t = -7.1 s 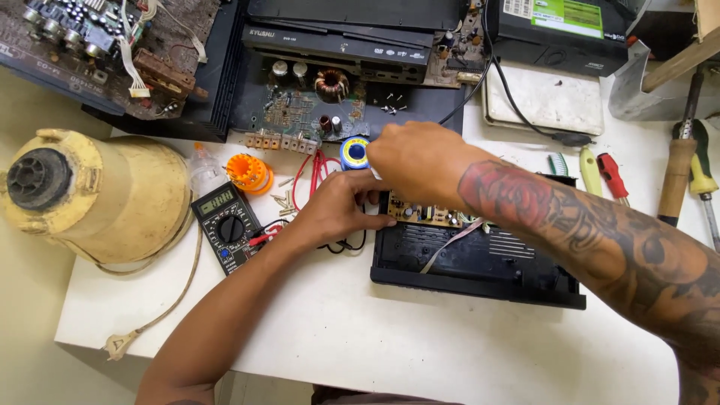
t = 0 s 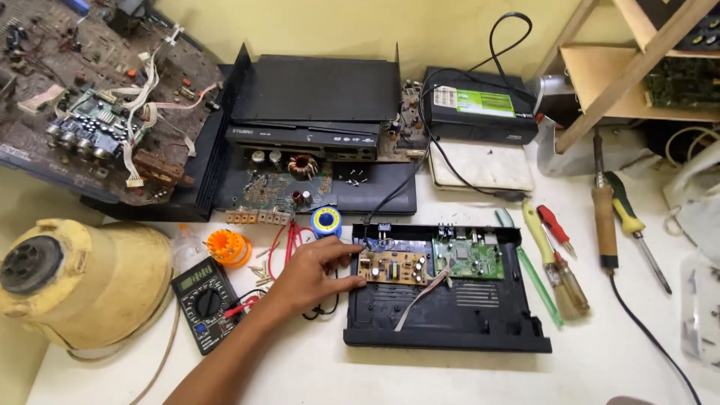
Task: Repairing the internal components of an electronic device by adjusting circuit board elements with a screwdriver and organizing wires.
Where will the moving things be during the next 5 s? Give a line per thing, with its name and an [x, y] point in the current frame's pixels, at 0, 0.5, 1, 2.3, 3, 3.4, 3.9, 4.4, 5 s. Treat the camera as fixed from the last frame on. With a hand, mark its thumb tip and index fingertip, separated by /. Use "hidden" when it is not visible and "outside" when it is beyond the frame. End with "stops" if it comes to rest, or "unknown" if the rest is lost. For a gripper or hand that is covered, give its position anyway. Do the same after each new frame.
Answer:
clear-handled screwdriver: [566, 281] [566, 281] [566, 281] [562, 253] [564, 255] [564, 253] [564, 253] [598, 244] hidden
small metal screw: hidden hidden hidden hidden hidden hidden hidden [347, 185] [361, 271]
left hand: [361, 283]/[363, 249] [360, 282]/[363, 249] [363, 283]/[364, 249] [349, 188]/[357, 175] [366, 181]/[364, 176] [346, 187]/[365, 174] [341, 188]/[356, 180] [344, 203]/[349, 193] [351, 273]/[360, 270]

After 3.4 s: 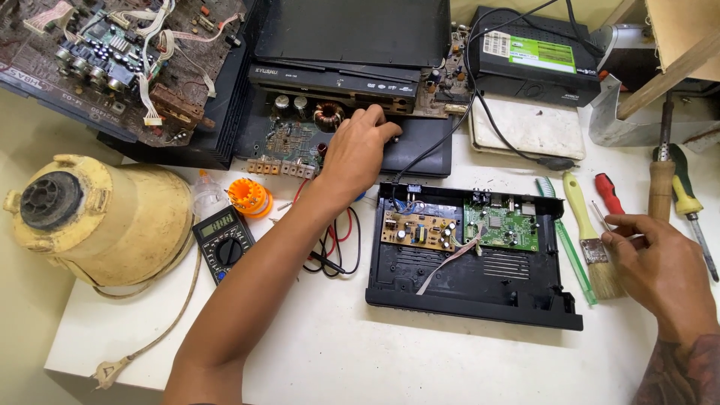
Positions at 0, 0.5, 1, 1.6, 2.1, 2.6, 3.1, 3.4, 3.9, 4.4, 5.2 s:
clear-handled screwdriver: [609, 230] [609, 229] [651, 223] hidden hidden hidden hidden [503, 192] [459, 208] [426, 212] [407, 219]
brown power supply circuit board: [419, 231] [419, 231] [419, 231] [418, 230] [418, 227] [418, 227] [419, 228] [421, 229] [420, 229] [420, 232] [396, 237]
small metal screw: hidden hidden [383, 137] [388, 232] stops
left hand: [376, 142]/[397, 128] [370, 142]/[388, 134] [379, 158]/[385, 146] [377, 233]/[388, 231] [379, 231]/[389, 233] [379, 234]/[391, 237] [380, 238]/[392, 238] [383, 242]/[393, 234] [386, 245]/[388, 230] [385, 241]/[389, 230] [380, 240]/[385, 232]
right hand: [608, 234]/[608, 224] [609, 234]/[608, 223] [645, 227]/[642, 208] [445, 257]/[442, 217] [450, 245]/[441, 216] [448, 248]/[442, 218] [454, 250]/[450, 213] [498, 219]/[485, 165] [453, 223]/[427, 188] [419, 226]/[420, 188] [404, 231]/[395, 197]

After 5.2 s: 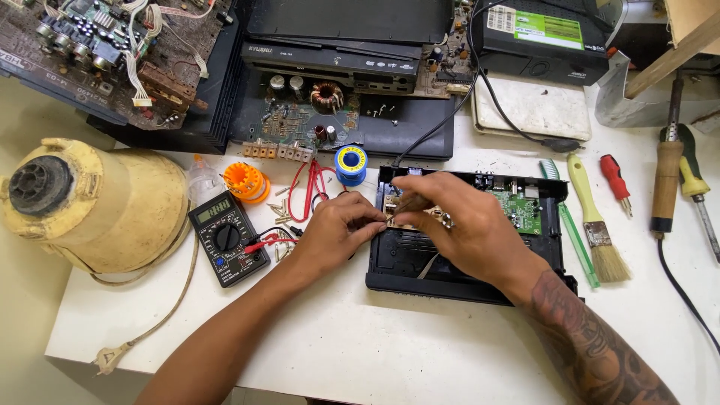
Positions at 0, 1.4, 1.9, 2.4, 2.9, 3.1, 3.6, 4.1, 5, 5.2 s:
clear-handled screwdriver: [407, 202] [381, 210] [384, 209] [381, 209] [385, 207] hidden hidden hidden hidden hidden
right hand: [404, 215]/[394, 180] [384, 214]/[363, 194] [385, 211]/[376, 199] [379, 219]/[370, 196] [385, 211]/[367, 189] [386, 217]/[373, 204] [383, 216]/[357, 205] [386, 215]/[362, 211] [378, 230]/[364, 224] [377, 228]/[355, 221]

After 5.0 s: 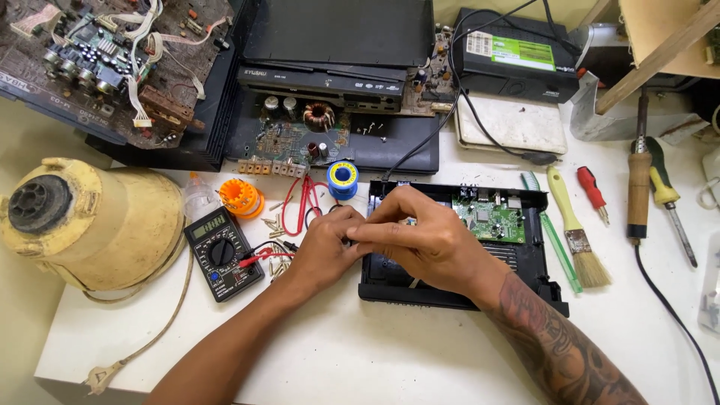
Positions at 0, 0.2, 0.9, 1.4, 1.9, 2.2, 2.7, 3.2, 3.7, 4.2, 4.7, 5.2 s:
clear-handled screwdriver: hidden hidden hidden hidden hidden hidden [371, 221] [372, 211] [383, 208] [402, 192] [534, 140] [527, 146]
left hand: [372, 243]/[369, 240] [372, 238]/[371, 237] [371, 238]/[374, 233] [371, 243]/[375, 230] [371, 243]/[375, 232] [370, 241]/[374, 233] [379, 226]/[375, 214] [381, 228]/[386, 214] [381, 224]/[366, 217] [351, 206]/[342, 189] [353, 152]/[359, 140] [375, 132]/[365, 126]
right hand: [368, 241]/[354, 235] [366, 239]/[346, 233] [369, 237]/[361, 222] [377, 223]/[358, 209] [375, 227]/[353, 220] [364, 223]/[346, 214] [357, 217]/[349, 205] [365, 217]/[360, 200] [366, 223]/[368, 193] [406, 183]/[404, 148] [563, 97]/[571, 76] [547, 107]/[554, 87]

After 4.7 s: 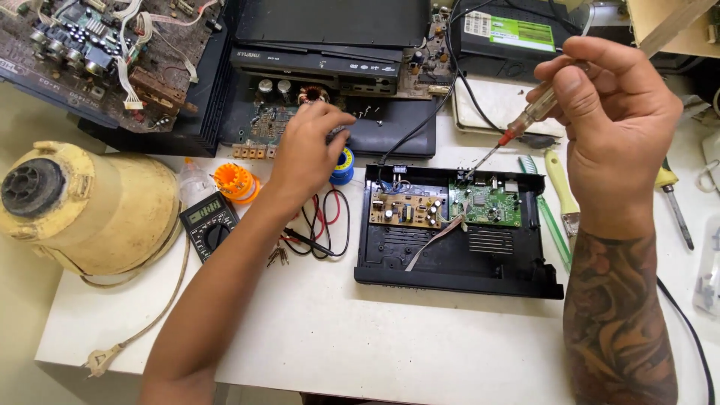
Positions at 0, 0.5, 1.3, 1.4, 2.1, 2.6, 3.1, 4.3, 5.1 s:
clear-handled screwdriver: [529, 116] [522, 123] [518, 123] [518, 124] [516, 126] [498, 161] hidden hidden hidden
small metal screw: hidden hidden hidden hidden [404, 112] [439, 156] [436, 158] [440, 197] [432, 187]
left hand: [348, 135]/[354, 122] [370, 114]/[361, 108] [375, 113]/[361, 110] [373, 111]/[361, 109] [403, 117]/[404, 119] [441, 162]/[437, 171] [432, 162]/[439, 166] [431, 227]/[443, 226] [432, 191]/[433, 178]
right hand: [559, 70]/[567, 48] [543, 81]/[550, 61] [538, 82]/[541, 64] [536, 82]/[541, 65] [504, 125]/[480, 108] [446, 168]/[439, 153] [443, 166]/[441, 155] [451, 199]/[440, 194] [436, 192]/[432, 188]

